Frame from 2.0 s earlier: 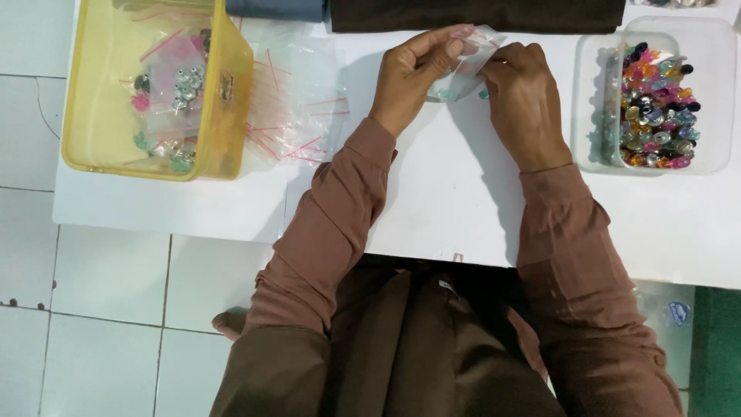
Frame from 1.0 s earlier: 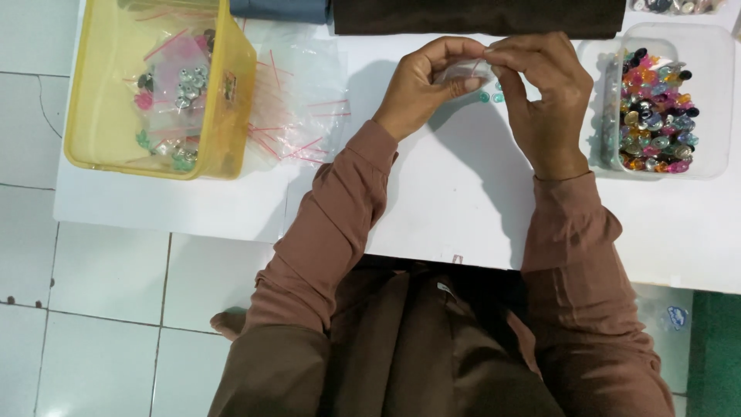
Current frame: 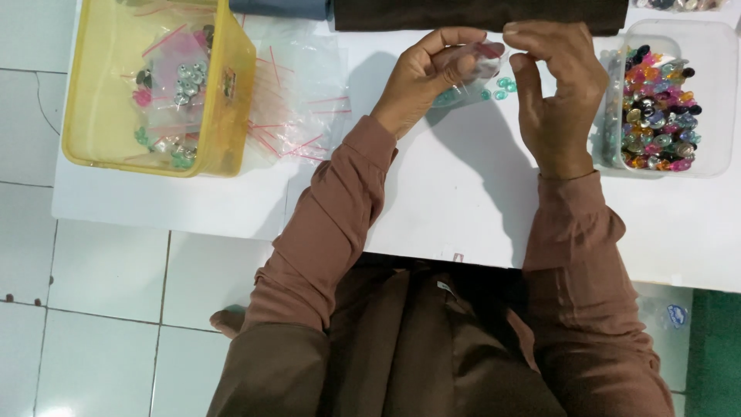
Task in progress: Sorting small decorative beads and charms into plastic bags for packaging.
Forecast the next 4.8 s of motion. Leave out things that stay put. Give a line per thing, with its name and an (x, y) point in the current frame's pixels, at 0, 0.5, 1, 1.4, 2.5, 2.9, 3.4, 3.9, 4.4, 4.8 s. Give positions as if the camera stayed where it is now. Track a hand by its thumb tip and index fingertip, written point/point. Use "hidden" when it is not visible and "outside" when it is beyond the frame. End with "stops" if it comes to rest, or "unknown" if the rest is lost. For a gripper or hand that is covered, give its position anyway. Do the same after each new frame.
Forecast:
small clear zip bag: (467, 74) (471, 73) (467, 61) (476, 69) (468, 63) (476, 85) (476, 76) (491, 68) (489, 41) (491, 52)
teal bead: hidden hidden (500, 90) (532, 44) hidden hidden hidden hidden hidden hidden
left hand: (472, 61)/(483, 37) (463, 47)/(483, 30) (456, 38)/(471, 18) (475, 62)/(481, 33) (462, 44)/(474, 23) (485, 71)/(495, 47) (467, 46)/(490, 34) (484, 63)/(497, 43) (496, 92)/(497, 48) (495, 96)/(499, 54)
right hand: (513, 45)/(506, 37) (511, 50)/(514, 44) (510, 95)/(492, 77) (530, 45)/(526, 35) (506, 78)/(492, 69) (514, 48)/(517, 44) (509, 58)/(516, 34) (518, 46)/(519, 53) (500, 61)/(510, 44) (506, 58)/(512, 43)

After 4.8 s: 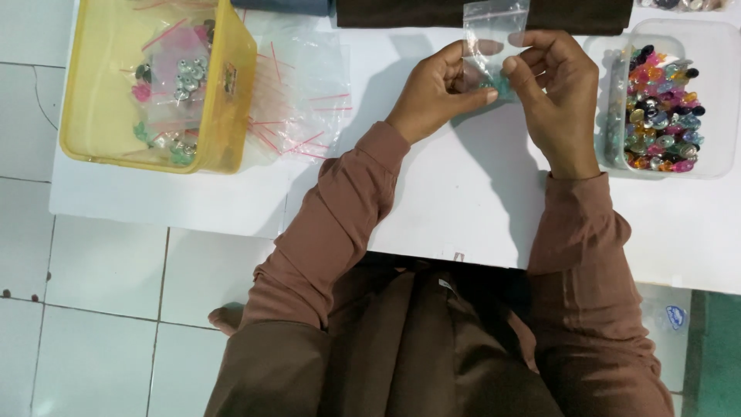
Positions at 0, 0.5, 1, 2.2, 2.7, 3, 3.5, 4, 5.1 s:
small clear zip bag: (492, 51) (487, 70) (485, 76) (490, 73) (490, 77) (496, 69) (518, 61) (518, 39) (501, 37)
left hand: (496, 95)/(501, 53) (485, 58)/(489, 48) (489, 62)/(490, 59) (480, 51)/(486, 49) (483, 56)/(485, 61) (473, 46)/(492, 45) (478, 59)/(483, 18) (480, 58)/(483, 43) (485, 66)/(486, 48)
right hand: (507, 57)/(513, 42) (506, 52)/(509, 51) (501, 55)/(505, 57) (512, 52)/(515, 59) (506, 56)/(513, 64) (522, 48)/(519, 47) (560, 35)/(553, 20) (529, 44)/(536, 31) (490, 73)/(497, 64)

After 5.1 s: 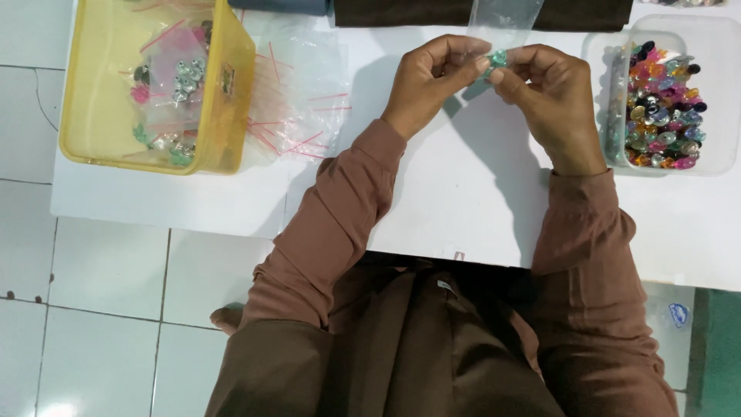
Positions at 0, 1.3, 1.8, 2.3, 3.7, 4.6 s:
small clear zip bag: (500, 35) (479, 55) (485, 75) (490, 78) (504, 50) (484, 81)
left hand: (485, 64)/(486, 46) (472, 49)/(484, 46) (480, 54)/(489, 49) (483, 57)/(484, 58) (470, 45)/(484, 32) (477, 60)/(486, 35)
right hand: (490, 71)/(497, 62) (496, 69)/(498, 68) (508, 51)/(510, 51) (510, 55)/(513, 59) (511, 54)/(515, 51) (511, 53)/(512, 45)

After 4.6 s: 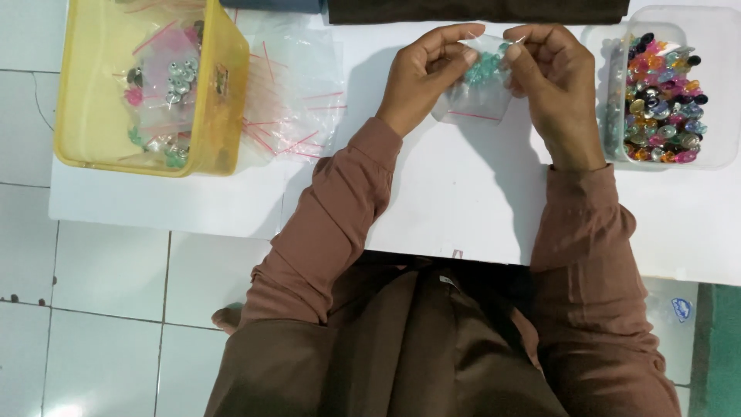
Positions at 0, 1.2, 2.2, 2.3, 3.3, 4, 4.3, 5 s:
small clear zip bag: (480, 76) (487, 48) (474, 76) (475, 80) (490, 42) (475, 95) (472, 95) (296, 88)
left hand: (474, 55)/(482, 29) (477, 56)/(476, 26) (478, 52)/(481, 47) (482, 55)/(484, 54) (477, 59)/(481, 32) (469, 90)/(470, 82) (460, 98)/(470, 88) (241, 84)/(252, 83)
right hand: (507, 47)/(509, 39) (491, 58)/(500, 50) (492, 53)/(497, 53) (491, 54)/(495, 55) (484, 68)/(495, 50) (496, 92)/(477, 74) (496, 101)/(474, 81) (301, 90)/(292, 77)

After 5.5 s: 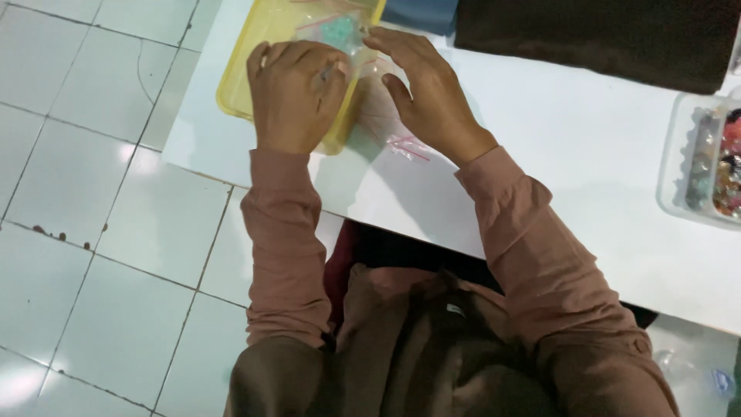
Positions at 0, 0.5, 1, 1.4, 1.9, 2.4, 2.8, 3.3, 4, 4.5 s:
small clear zip bag: (333, 39) (360, 49) stops
left hand: (339, 69)/(346, 65) (601, 149)/(627, 117) (705, 204)/(716, 203) (693, 202)/(720, 204) (688, 201)/(719, 204) (688, 199)/(717, 204) (687, 197)/(719, 203) (688, 198)/(725, 201) (720, 142)/(721, 163) outside
right hand: (392, 80)/(369, 43) (599, 149)/(605, 126) outside outside/(737, 149) outside outside outside outside/(732, 141) outside outside

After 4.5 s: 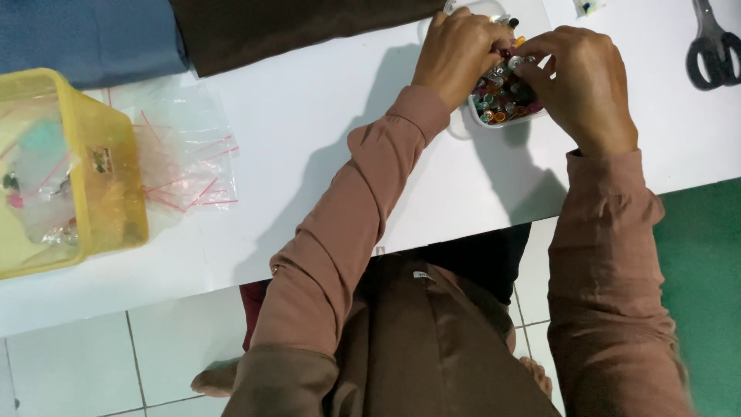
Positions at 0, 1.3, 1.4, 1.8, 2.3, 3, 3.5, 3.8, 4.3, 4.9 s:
round silver button: hidden (422, 72) (379, 79) (367, 84) (351, 89) stops
dark-rimmed silver button: hidden hidden (430, 90) (379, 112) stops
round silver button: hidden (473, 53) (405, 90) (368, 105) stops
round silver button: hidden hidden hidden hidden hidden hidden hidden hidden (383, 68) (338, 99)
dark-rimmed silver button: hidden hidden hidden hidden hidden hidden hidden hidden (461, 59) (357, 98)
shiny silver button: hidden hidden hidden hidden hidden hidden hidden hidden (501, 70) (368, 86)
left hand: (500, 58)/(507, 51) (422, 78)/(428, 64) (378, 82)/(386, 70) (360, 77)/(368, 61) (497, 44)/(496, 70) (488, 44)/(492, 66) (494, 46)/(486, 55) (489, 58)/(488, 56) (383, 67)/(381, 67) (334, 90)/(343, 80)
right hand: (524, 65)/(517, 52) (486, 57)/(480, 47) (408, 89)/(404, 85) (419, 86)/(411, 72) (537, 71)/(531, 81) (517, 60)/(523, 63) (516, 55)/(515, 54) (507, 57)/(504, 62) (465, 58)/(460, 53) (366, 88)/(358, 82)

